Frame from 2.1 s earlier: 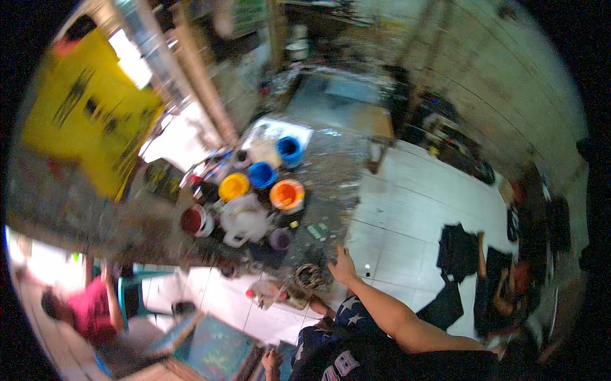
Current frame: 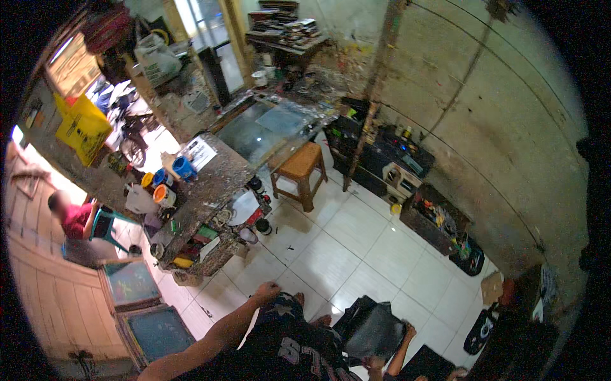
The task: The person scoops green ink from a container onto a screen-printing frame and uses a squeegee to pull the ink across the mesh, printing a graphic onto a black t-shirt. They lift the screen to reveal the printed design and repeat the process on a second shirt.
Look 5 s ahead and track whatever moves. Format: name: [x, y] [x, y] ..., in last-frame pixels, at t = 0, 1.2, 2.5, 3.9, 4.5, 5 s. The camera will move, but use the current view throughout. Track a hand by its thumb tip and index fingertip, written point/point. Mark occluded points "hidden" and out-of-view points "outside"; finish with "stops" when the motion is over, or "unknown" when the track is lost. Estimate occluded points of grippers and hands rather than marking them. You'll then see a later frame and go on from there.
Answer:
small cup of green ink: hidden hidden [279, 78] [252, 137] [222, 184] [182, 268]
paint-stained stirring spatula: hidden hidden [279, 69] [245, 108] [212, 170] [158, 264]
left hand: [281, 290]/[277, 292] [260, 209]/[261, 213] [243, 171]/[242, 177] [265, 138]/[244, 131] [231, 174]/[208, 184] [189, 257]/[171, 268]
right hand: [371, 350]/[365, 354] [288, 96]/[292, 96] [273, 81]/[284, 77] [260, 112]/[254, 108] [230, 160]/[215, 164] [171, 250]/[157, 259]

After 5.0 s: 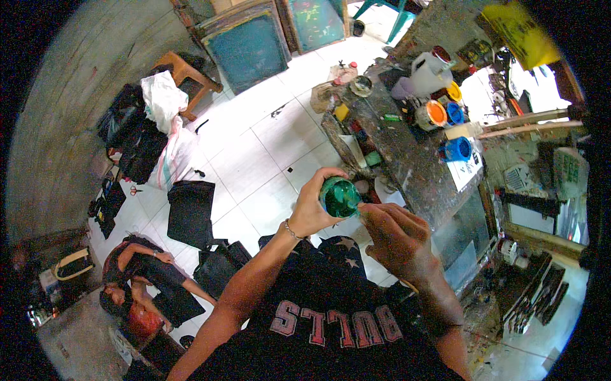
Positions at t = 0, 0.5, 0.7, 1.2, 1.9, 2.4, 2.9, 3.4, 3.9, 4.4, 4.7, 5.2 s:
small cup of green ink: [339, 197] [283, 134] [266, 93] [284, 21] outside outside [428, 10] [453, 26] [479, 59] [513, 94] [527, 115] [542, 163]
paint-stained stirring spatula: [355, 207] [272, 116] [264, 59] outside outside outside outside [471, 11] [502, 49] [530, 86] [544, 107] [557, 159]
left hand: [353, 214]/[342, 175] [295, 147]/[281, 113] [278, 102]/[267, 75] [288, 26]/[287, 11] outside outside [426, 12]/[434, 11] [451, 27]/[460, 29] [476, 56]/[485, 64] [510, 92]/[516, 97] [525, 113]/[530, 118] [541, 161]/[544, 166]
right hand: [371, 232]/[364, 210] [299, 138]/[285, 114] [283, 82]/[273, 63] [287, 6]/outside outside outside outside [465, 15]/[468, 17] [492, 51]/[495, 53] [524, 87]/[525, 88] [538, 109]/[539, 110] [552, 159]/[553, 161]

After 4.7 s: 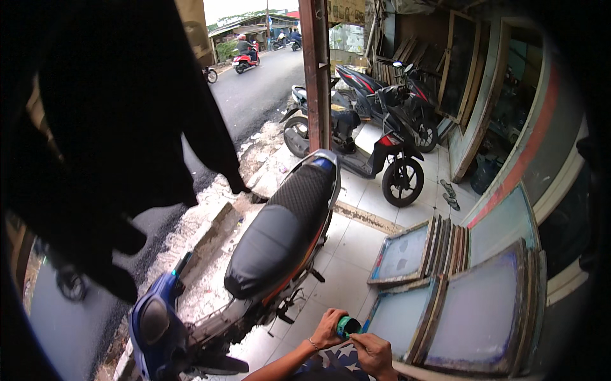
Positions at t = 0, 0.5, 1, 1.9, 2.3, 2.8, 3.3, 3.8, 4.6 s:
small cup of green ink: [348, 328] [390, 224] [411, 161] [474, 143] [493, 142] [515, 147] [532, 161] [539, 163] [529, 141]
paint-stained stirring spatula: [348, 335] [399, 208] [418, 144] [483, 137] [501, 135] [520, 136] [536, 151] [542, 153] [531, 134]
left hand: [350, 336]/[348, 316] [390, 231]/[390, 214] [410, 166]/[413, 156] [472, 146]/[475, 138] [494, 145]/[496, 140] [515, 150]/[518, 146] [531, 163]/[533, 160] [539, 165]/[539, 161] [531, 143]/[528, 139]
right hand: [355, 341]/[353, 335] [401, 214]/[400, 208] [419, 149]/[418, 144] [486, 138]/[485, 139] [504, 136]/[505, 137] [522, 138]/[522, 136] [537, 153]/[537, 151] [543, 154]/[543, 153] [532, 133]/[530, 131]

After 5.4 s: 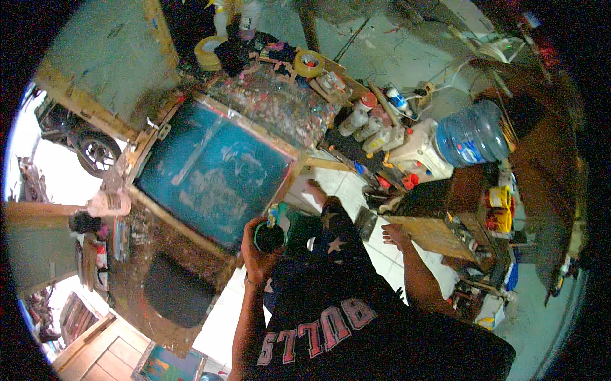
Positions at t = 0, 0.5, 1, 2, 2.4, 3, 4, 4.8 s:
small cup of green ink: [270, 236] [300, 172] [327, 182] [340, 176] [339, 176] [329, 180] [339, 178] [334, 181]
paint-stained stirring spatula: [273, 215] [307, 188] [331, 168] [349, 162] [348, 161] [333, 165] [347, 165] [349, 182]
translucent plastic solvent jug: [378, 139] [378, 140] [394, 151] [388, 198] [388, 198] [374, 173] [378, 141] [378, 141]
left hand: [282, 242]/[261, 220] [312, 174]/[292, 159] [338, 191]/[324, 168] [343, 183]/[335, 163] [341, 184]/[333, 163] [338, 185]/[326, 168] [345, 185]/[336, 165] [339, 189]/[330, 170]
right hand: [380, 227]/[382, 228] [367, 145]/[384, 151] [396, 154]/[407, 155] [376, 188]/[380, 180] [377, 190]/[379, 180] [376, 174]/[385, 173] [361, 173]/[364, 153] [355, 185]/[352, 179]

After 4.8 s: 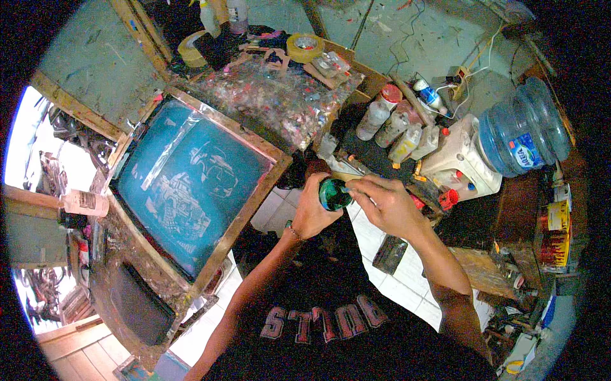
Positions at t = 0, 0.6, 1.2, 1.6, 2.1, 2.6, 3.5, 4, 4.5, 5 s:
small cup of green ink: [334, 193] [329, 193] [325, 193] [323, 194] [321, 192] [319, 192] [321, 191] [323, 193] [325, 193] [320, 189]
paint-stained stirring spatula: [346, 192] [342, 192] [332, 198] [325, 197] [325, 200] [323, 192] [325, 189] [329, 195] [330, 188] [337, 192]
left hand: [341, 205]/[327, 176] [339, 205]/[324, 173] [340, 207]/[322, 174] [337, 204]/[321, 177] [335, 204]/[315, 174] [331, 205]/[315, 175] [331, 206]/[317, 170] [333, 207]/[317, 174] [333, 207]/[316, 173] [331, 199]/[312, 170]
right hand: [357, 197]/[351, 187] [347, 194]/[344, 186] [339, 198]/[334, 191] [333, 203]/[328, 197] [332, 197]/[328, 189] [331, 196]/[328, 189] [335, 193]/[332, 184] [335, 190]/[333, 184] [339, 187]/[339, 181] [355, 204]/[347, 195]

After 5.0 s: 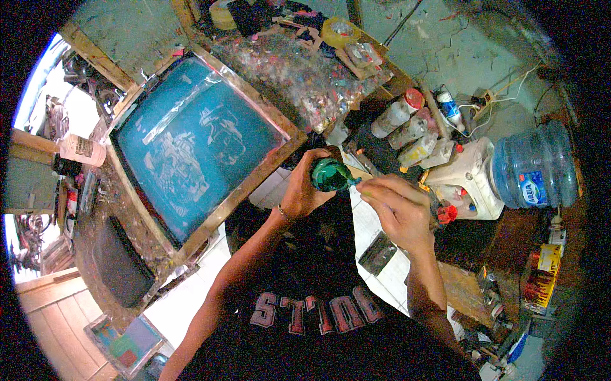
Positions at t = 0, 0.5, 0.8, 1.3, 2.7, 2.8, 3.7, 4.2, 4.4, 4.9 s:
small cup of green ink: [330, 175] [334, 172] [332, 169] [330, 170] [313, 185] [306, 185] [199, 197] [195, 210] [209, 201] [223, 164]
paint-stained stirring spatula: [351, 181] [357, 185] [345, 191] [341, 185] [306, 193] [300, 192] [166, 219] [163, 232] [185, 220] [210, 155]
left hand: [339, 187]/[327, 155] [347, 184]/[333, 149] [347, 184]/[331, 149] [345, 185]/[330, 149] [323, 202]/[305, 166] [313, 203]/[294, 167] [216, 208]/[182, 189] [210, 212]/[179, 201] [226, 204]/[194, 189] [241, 171]/[212, 150]
right hand: [367, 198]/[362, 187] [370, 202]/[366, 191] [363, 212]/[350, 200] [360, 208]/[346, 200] [320, 192]/[315, 182] [314, 194]/[309, 183] [176, 212]/[161, 212] [177, 235]/[164, 224] [199, 224]/[187, 216] [222, 153]/[210, 144]

